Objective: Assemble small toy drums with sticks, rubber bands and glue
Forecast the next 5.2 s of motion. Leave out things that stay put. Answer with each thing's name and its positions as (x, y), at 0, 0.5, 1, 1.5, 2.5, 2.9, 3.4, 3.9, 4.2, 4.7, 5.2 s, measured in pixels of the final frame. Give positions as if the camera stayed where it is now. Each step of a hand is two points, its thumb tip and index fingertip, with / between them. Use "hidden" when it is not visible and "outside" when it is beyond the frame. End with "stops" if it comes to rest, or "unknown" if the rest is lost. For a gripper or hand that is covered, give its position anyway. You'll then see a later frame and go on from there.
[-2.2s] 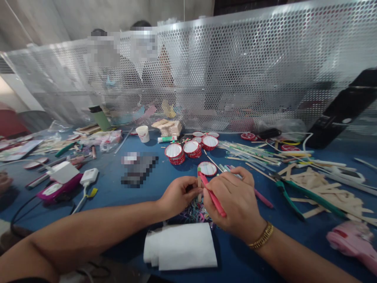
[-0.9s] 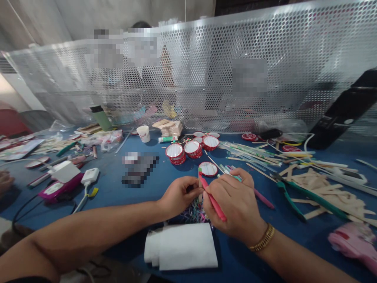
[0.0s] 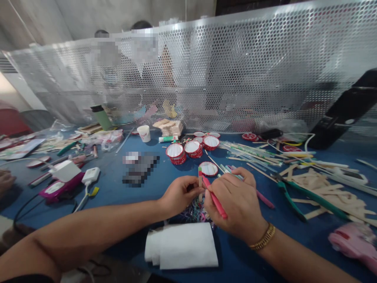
pink marker: (214, 197) (224, 187) (248, 149) (265, 167) (258, 176) (252, 173) stops
left hand: (206, 190)/(199, 196) (206, 190)/(200, 196) (206, 188)/(204, 192) stops
right hand: (209, 190)/(215, 200) (215, 179)/(214, 180) (245, 151)/(241, 142) (269, 168)/(262, 168) (261, 179)/(261, 182) (251, 174)/(253, 176) (253, 160)/(252, 162) (255, 174)/(258, 181) (258, 181)/(264, 187) (256, 183)/(260, 187) (245, 183)/(249, 186)

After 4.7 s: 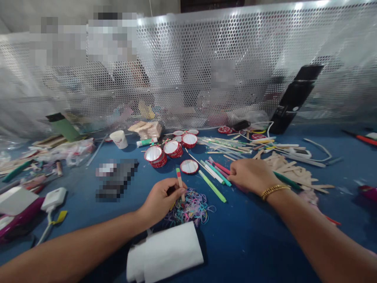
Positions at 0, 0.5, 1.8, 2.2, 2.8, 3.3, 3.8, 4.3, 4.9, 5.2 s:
teal marker: (220, 175) (216, 171) (207, 165) (203, 168) (198, 198) (195, 197) (195, 198) (197, 197) (194, 198) (198, 195)
left hand: (185, 189)/(186, 192) (185, 189)/(186, 192) (186, 189)/(184, 196) (186, 189)/(184, 201) (186, 190)/(182, 200) stops
right hand: (232, 175)/(235, 178) (223, 176)/(227, 179) (212, 158)/(219, 163) (206, 165)/(200, 166) (194, 198)/(190, 196) (191, 198)/(188, 195) (191, 198)/(188, 195) (192, 196)/(191, 194) (190, 197)/(189, 196) (192, 194)/(192, 194)

